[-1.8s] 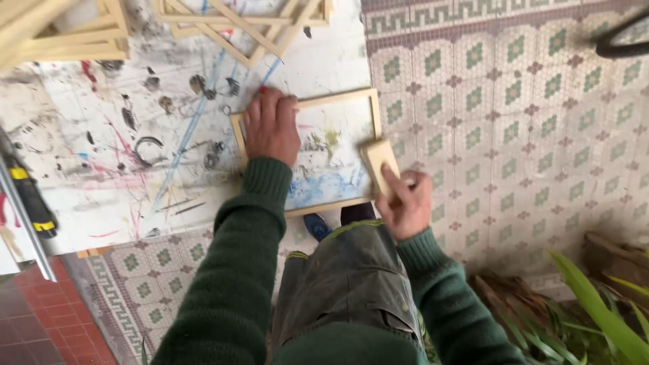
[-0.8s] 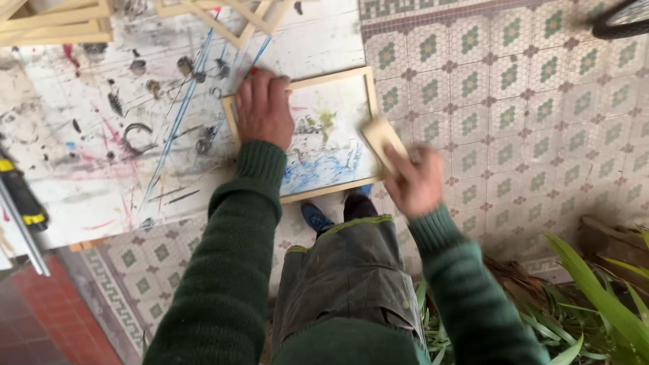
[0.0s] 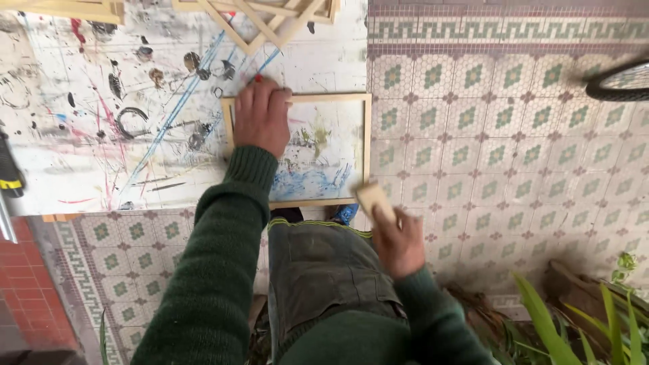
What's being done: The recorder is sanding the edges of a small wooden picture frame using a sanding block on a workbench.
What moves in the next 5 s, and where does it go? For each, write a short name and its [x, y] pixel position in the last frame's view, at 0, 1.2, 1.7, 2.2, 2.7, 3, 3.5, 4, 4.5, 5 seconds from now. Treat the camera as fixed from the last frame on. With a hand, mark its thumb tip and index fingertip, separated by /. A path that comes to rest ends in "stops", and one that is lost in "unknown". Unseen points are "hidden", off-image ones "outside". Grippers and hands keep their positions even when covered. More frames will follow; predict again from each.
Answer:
wooden sanding block: [381, 215] [376, 149] [372, 133] [371, 122] [371, 122] [369, 205] [369, 200] [368, 197] [368, 194] [370, 192]
right hand: [377, 226]/[379, 208] [373, 158]/[375, 134] [369, 147]/[378, 117] [370, 132]/[380, 103] [377, 128]/[383, 101] [377, 201]/[375, 178] [378, 186]/[377, 164] [375, 186]/[377, 156] [370, 189]/[379, 163] [367, 196]/[376, 172]

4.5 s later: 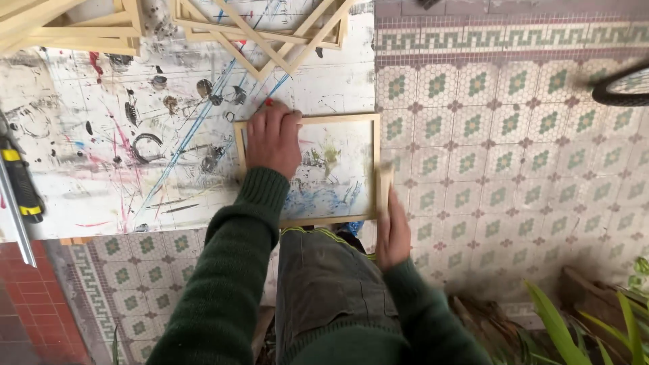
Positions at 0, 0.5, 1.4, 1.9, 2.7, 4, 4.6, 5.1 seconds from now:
wooden sanding block: [384, 215] [386, 213] [394, 232] [396, 230] [383, 153] [382, 122] [384, 193] [386, 195]
right hand: [387, 210]/[395, 184] [382, 216]/[391, 192] [387, 242]/[386, 221] [388, 236]/[389, 215] [387, 167]/[393, 140] [390, 122]/[394, 94] [391, 193]/[394, 162] [393, 195]/[395, 165]

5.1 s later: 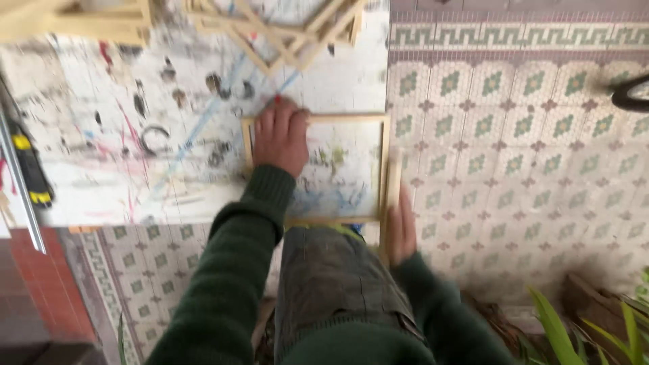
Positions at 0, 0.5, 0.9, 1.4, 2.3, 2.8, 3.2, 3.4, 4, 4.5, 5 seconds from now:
wooden sanding block: [391, 206] [387, 227] [390, 201] [392, 214] [397, 185] [395, 198] [397, 146] [394, 204] [393, 124] [400, 138] [395, 134]
right hand: [398, 206]/[402, 176] [393, 220]/[393, 194] [396, 200]/[401, 170] [398, 209]/[402, 178] [385, 186]/[402, 159] [384, 197]/[401, 168] [401, 154]/[408, 128] [398, 191]/[401, 164] [391, 133]/[403, 101] [390, 159]/[397, 128] [384, 149]/[393, 119]

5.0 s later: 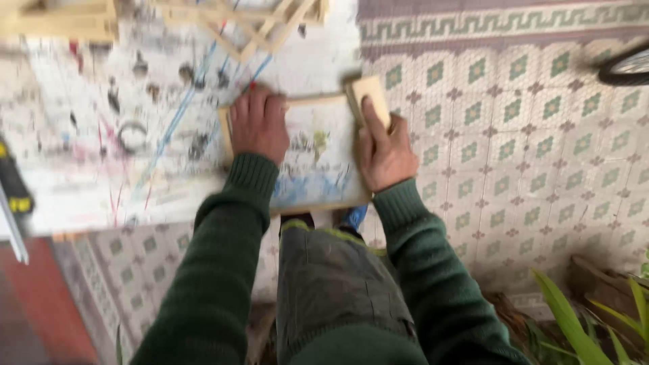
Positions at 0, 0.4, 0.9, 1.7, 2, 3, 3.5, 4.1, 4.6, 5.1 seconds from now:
wooden sanding block: [373, 117] [369, 146] [374, 151] [378, 196] [381, 140] [378, 192] [391, 262] [403, 188] [396, 172] [399, 177]
small wooden picture frame: [295, 155] [296, 159] [296, 162] [298, 158] [299, 160] [298, 159] [325, 173] [330, 147] [317, 141] [326, 144]
left hand: [280, 109]/[282, 102] [284, 114]/[281, 105] [282, 118]/[282, 108] [282, 114]/[280, 102] [283, 116]/[283, 106] [283, 112]/[281, 101] [278, 150]/[274, 141] [287, 166]/[272, 168] [280, 166]/[264, 155] [365, 212]/[357, 196]
right hand: [365, 132]/[370, 101] [362, 158]/[368, 130] [382, 138]/[386, 110] [386, 176]/[381, 150] [386, 139]/[391, 112] [372, 202]/[373, 181] [373, 256]/[393, 236] [386, 186]/[401, 164] [377, 175]/[391, 149] [380, 179]/[392, 155]

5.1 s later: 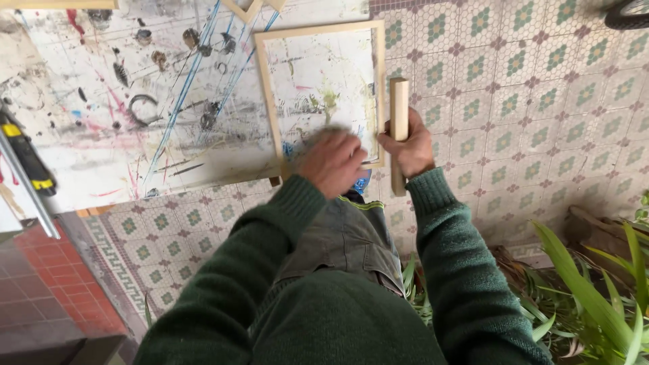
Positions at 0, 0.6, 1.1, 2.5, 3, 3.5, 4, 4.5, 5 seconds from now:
wooden sanding block: [399, 134] [384, 125] [380, 47] [378, 43] [382, 158] [388, 163] [383, 105] [381, 112] [378, 116]
small wooden picture frame: [323, 101] [315, 98] [314, 91] [312, 87] [311, 91] [316, 94] [314, 87] [311, 82] [310, 84]
left hand: [365, 169]/[357, 154] [345, 174]/[342, 99] [346, 166]/[344, 91] [347, 159]/[344, 88] [353, 146]/[340, 83] [330, 25]/[325, 13] [326, 19]/[323, 10] [324, 15]/[321, 4] [323, 14]/[320, 5]
right hand: [380, 137]/[391, 112] [380, 117]/[393, 84] [385, 29]/[385, 4] [382, 41]/[387, 10] [378, 150]/[392, 122] [384, 154]/[395, 128] [388, 97]/[390, 68] [384, 104]/[387, 75] [383, 105]/[387, 77]

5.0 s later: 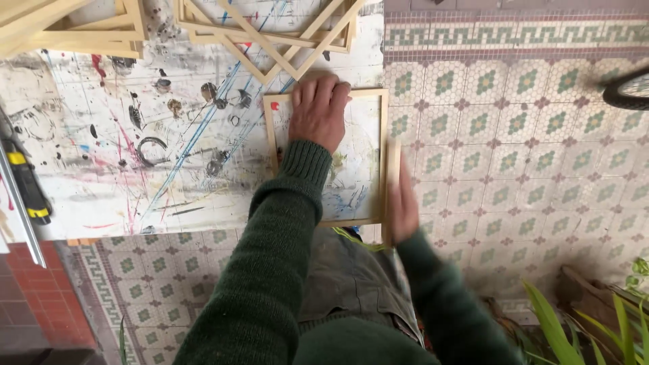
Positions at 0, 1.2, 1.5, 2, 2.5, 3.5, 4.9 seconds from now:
wooden sanding block: [391, 195] [393, 129] [390, 226] [390, 213] [391, 205] [394, 160] [392, 163]
right hand: [397, 186]/[403, 157] [396, 120]/[403, 92] [395, 214]/[396, 188] [394, 199]/[398, 171] [395, 198]/[400, 168] [398, 161]/[404, 130] [396, 160]/[402, 129]

